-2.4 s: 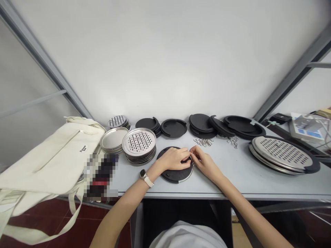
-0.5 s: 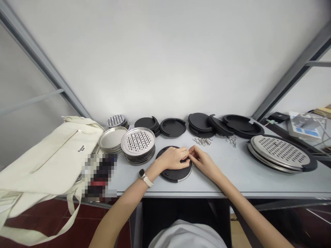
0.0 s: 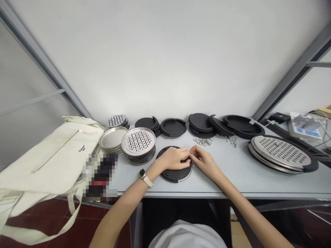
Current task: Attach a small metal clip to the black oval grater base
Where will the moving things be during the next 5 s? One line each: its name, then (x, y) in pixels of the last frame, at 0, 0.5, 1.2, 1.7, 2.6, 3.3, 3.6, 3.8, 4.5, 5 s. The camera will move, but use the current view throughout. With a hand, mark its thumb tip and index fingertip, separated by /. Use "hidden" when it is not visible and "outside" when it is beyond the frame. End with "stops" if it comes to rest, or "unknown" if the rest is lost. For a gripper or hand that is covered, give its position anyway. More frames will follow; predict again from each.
right hand: (190, 154)/(191, 156) (190, 154)/(190, 155) (189, 154)/(191, 155) (190, 155)/(192, 158) (190, 157)/(191, 159) (189, 161)/(192, 161) stops

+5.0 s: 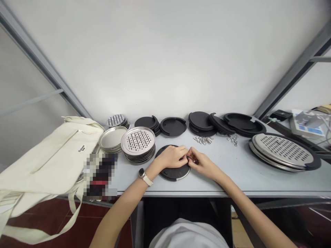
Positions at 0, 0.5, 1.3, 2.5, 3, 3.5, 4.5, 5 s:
left hand: (186, 157)/(185, 157) (185, 156)/(185, 156) (186, 156)/(183, 157) (185, 157)/(184, 157) (185, 158)/(182, 159) (186, 163)/(181, 162) (187, 162)/(183, 158) (187, 162)/(181, 159)
right hand: (189, 161)/(190, 160) (190, 153)/(189, 151) (189, 154)/(191, 158) (189, 154)/(193, 160) stops

